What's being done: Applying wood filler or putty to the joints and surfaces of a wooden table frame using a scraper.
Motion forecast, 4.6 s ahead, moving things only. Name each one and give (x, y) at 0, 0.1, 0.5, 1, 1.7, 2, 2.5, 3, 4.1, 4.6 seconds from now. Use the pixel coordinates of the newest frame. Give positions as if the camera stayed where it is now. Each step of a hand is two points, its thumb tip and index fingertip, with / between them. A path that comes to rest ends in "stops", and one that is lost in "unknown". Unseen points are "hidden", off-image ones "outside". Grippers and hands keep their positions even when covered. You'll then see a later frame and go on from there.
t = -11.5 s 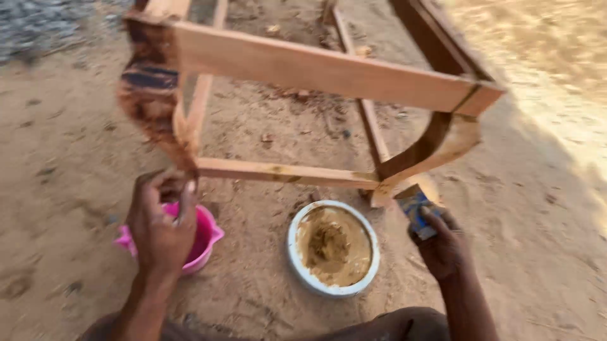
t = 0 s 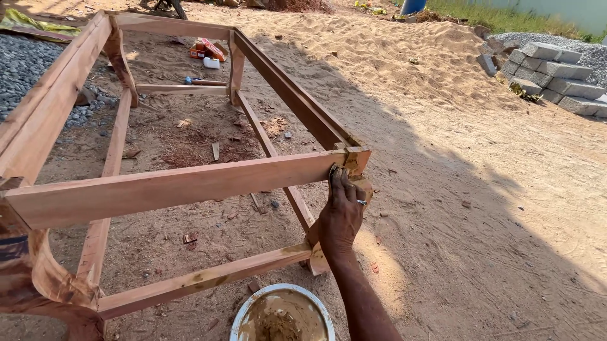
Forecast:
small flat metal scraper: (337, 173) (331, 178) (357, 164) (343, 179) (348, 181) (356, 202) (361, 204) (354, 172) (354, 201) (359, 180)
right hand: (335, 191)/(336, 175) (332, 196)/(333, 178) (364, 182)/(360, 161) (351, 196)/(341, 181) (362, 188)/(343, 189) (364, 204)/(350, 201) (375, 207)/(361, 204) (360, 190)/(353, 171) (362, 208)/(351, 201) (360, 186)/(365, 195)

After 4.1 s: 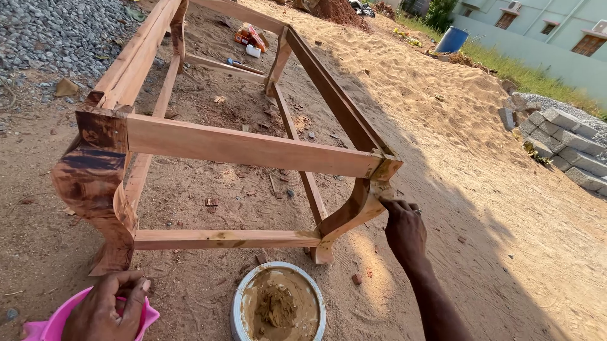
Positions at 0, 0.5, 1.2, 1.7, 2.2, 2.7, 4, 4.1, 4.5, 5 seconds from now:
small flat metal scraper: (386, 201) (392, 185) (385, 203) (390, 187) (402, 193) (394, 184) (382, 196) (386, 186) (387, 199) (307, 280)
left hand: (148, 285)/(135, 280) (145, 285)/(133, 276) (143, 289)/(132, 280) (145, 289)/(133, 283) (149, 284)/(139, 279) (157, 284)/(144, 277) (142, 280)/(130, 272) (144, 281)/(130, 274) (117, 272)/(108, 265) (75, 268)/(63, 264)
right hand: (392, 209)/(383, 200) (391, 190)/(394, 199) (389, 208)/(386, 200) (408, 199)/(388, 186) (414, 198)/(404, 194) (394, 185)/(386, 183) (389, 196)/(384, 189) (383, 193)/(379, 186) (384, 207)/(379, 198) (309, 284)/(311, 276)

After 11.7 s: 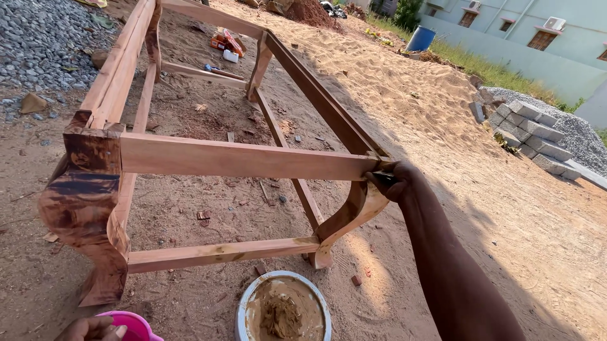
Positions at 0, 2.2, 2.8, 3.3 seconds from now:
small flat metal scraper: (381, 179) (384, 178) (388, 197) (413, 164)
right hand: (382, 165)/(374, 168) (391, 170)/(388, 173) (396, 192)/(390, 194) (422, 163)/(415, 166)

